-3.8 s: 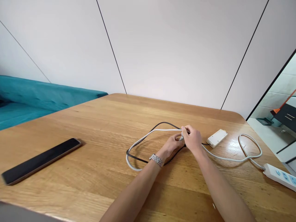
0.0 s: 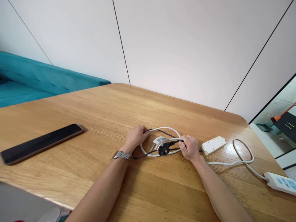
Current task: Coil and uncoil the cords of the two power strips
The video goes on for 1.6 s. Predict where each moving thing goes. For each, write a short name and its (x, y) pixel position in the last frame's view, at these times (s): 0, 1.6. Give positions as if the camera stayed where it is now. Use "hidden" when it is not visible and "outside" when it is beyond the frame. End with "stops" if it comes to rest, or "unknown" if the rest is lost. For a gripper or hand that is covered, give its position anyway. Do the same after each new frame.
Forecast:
black and white power cords with plugs: (162, 141) (171, 146)

